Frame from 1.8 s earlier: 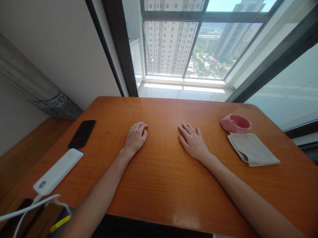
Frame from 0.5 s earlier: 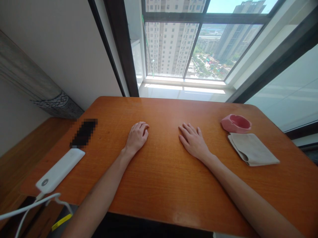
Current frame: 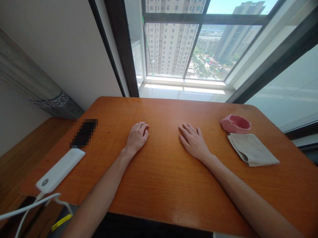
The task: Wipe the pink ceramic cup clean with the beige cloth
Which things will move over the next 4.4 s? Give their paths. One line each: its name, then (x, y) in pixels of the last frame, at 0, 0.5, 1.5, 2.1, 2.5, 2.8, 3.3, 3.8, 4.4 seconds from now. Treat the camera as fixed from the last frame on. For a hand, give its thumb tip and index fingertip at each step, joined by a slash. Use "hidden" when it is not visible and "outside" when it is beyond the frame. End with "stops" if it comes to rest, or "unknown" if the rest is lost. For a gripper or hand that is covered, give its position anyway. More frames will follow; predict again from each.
pink ceramic cup: (236, 124) (236, 124) hidden (184, 127) (167, 143) stops
right hand: (181, 136)/(179, 127) (187, 132)/(185, 125) unknown

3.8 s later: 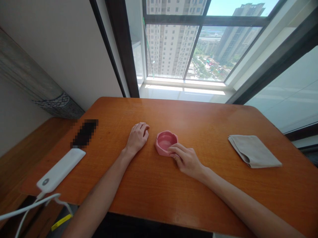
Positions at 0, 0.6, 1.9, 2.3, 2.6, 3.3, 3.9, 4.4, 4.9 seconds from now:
pink ceramic cup: (166, 143) (166, 144) (166, 144) (166, 144) (166, 144) (165, 140) (161, 144) (160, 140) (165, 146)
beige cloth: (254, 151) (254, 151) (261, 120) (169, 141) (168, 142) (177, 144) (167, 161) (163, 153) (180, 150)
left hand: (147, 131)/(150, 128) (147, 131)/(150, 128) (147, 131)/(150, 128) (147, 131)/(150, 129) (147, 131)/(151, 130) (168, 165)/(168, 146) (155, 139)/(166, 131) (152, 130)/(161, 126) (169, 171)/(168, 146)

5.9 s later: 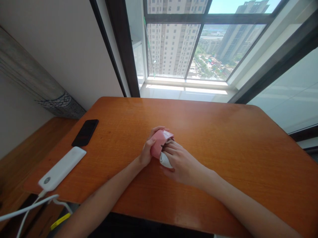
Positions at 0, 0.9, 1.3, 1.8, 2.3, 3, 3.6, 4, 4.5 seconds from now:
pink ceramic cup: (161, 143) (162, 147) (164, 149) (168, 145) (163, 148) (169, 147) (164, 146) (168, 147) (164, 147)
beige cloth: (166, 158) (178, 154) (165, 165) (184, 150) (170, 157) (184, 151) (166, 159) (183, 151) (168, 159)
left hand: (155, 138)/(163, 130) (163, 158)/(164, 135) (160, 141)/(172, 137) (170, 171)/(160, 133) (157, 141)/(169, 135) (173, 173)/(165, 137) (157, 135)/(172, 134) (173, 169)/(165, 135) (160, 137)/(171, 133)
right hand: (163, 165)/(160, 163) (170, 142)/(168, 151) (159, 167)/(163, 167) (173, 136)/(173, 139) (155, 174)/(169, 168) (173, 135)/(170, 140) (161, 161)/(165, 165) (170, 137)/(167, 139) (157, 166)/(167, 165)

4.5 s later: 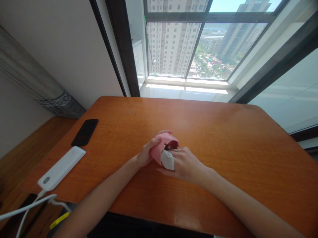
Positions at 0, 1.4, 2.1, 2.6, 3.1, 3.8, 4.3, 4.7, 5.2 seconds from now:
beige cloth: (167, 159) (185, 150) (175, 150) (179, 154) (167, 158) (181, 151) (171, 153) (175, 146) (178, 151)
left hand: (160, 137)/(171, 133) (174, 172)/(166, 137) (151, 133)/(164, 124) (165, 165)/(163, 137) (160, 134)/(171, 137) (170, 166)/(166, 142) (155, 139)/(163, 133) (152, 135)/(160, 124) (158, 144)/(164, 134)
right hand: (157, 166)/(167, 165) (172, 136)/(171, 142) (162, 157)/(173, 161) (160, 156)/(168, 156) (160, 165)/(165, 165) (167, 144)/(167, 145) (160, 162)/(168, 163) (162, 156)/(171, 157) (160, 161)/(168, 155)

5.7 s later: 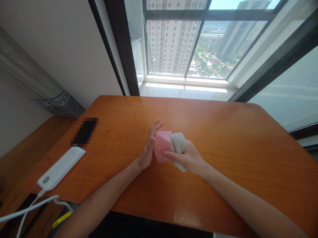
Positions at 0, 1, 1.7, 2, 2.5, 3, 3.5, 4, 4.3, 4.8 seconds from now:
beige cloth: (178, 149) (176, 147) (167, 159) (183, 144) (171, 152) (184, 144) (168, 156) (182, 149) (172, 154) (182, 149)
left hand: (151, 137)/(159, 121) (154, 131)/(166, 128) (161, 134)/(173, 141) (158, 151)/(159, 122) (158, 135)/(167, 133) (173, 171)/(164, 133) (161, 133)/(171, 135) (173, 170)/(168, 141) (156, 137)/(166, 132) (171, 171)/(169, 138)
right hand: (162, 156)/(171, 155) (162, 157)/(172, 156) (160, 168)/(167, 168) (166, 146)/(172, 148) (157, 171)/(171, 165) (168, 142)/(171, 144) (159, 166)/(166, 167) (171, 138)/(166, 139) (157, 174)/(172, 168) (169, 140)/(166, 142)

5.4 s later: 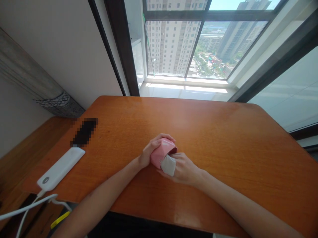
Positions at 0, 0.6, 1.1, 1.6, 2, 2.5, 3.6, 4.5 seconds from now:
pink ceramic cup: (163, 152) (170, 149) (161, 150) (167, 146) (160, 146) (165, 150) stops
beige cloth: (168, 165) (184, 154) (172, 160) (182, 152) (172, 159) (181, 153) (183, 149) (181, 151)
left hand: (161, 140)/(172, 141) (172, 173)/(177, 142) (160, 156)/(165, 134) (165, 169)/(162, 129) (155, 154)/(159, 129) (160, 171)/(162, 129) (168, 167)/(161, 130) (165, 162)/(166, 133)
right hand: (159, 167)/(164, 170) (175, 140)/(167, 140) (157, 174)/(167, 168) (172, 139)/(169, 143) (159, 166)/(168, 167) (169, 144)/(166, 145) (169, 144)/(170, 145) (168, 144)/(164, 142)

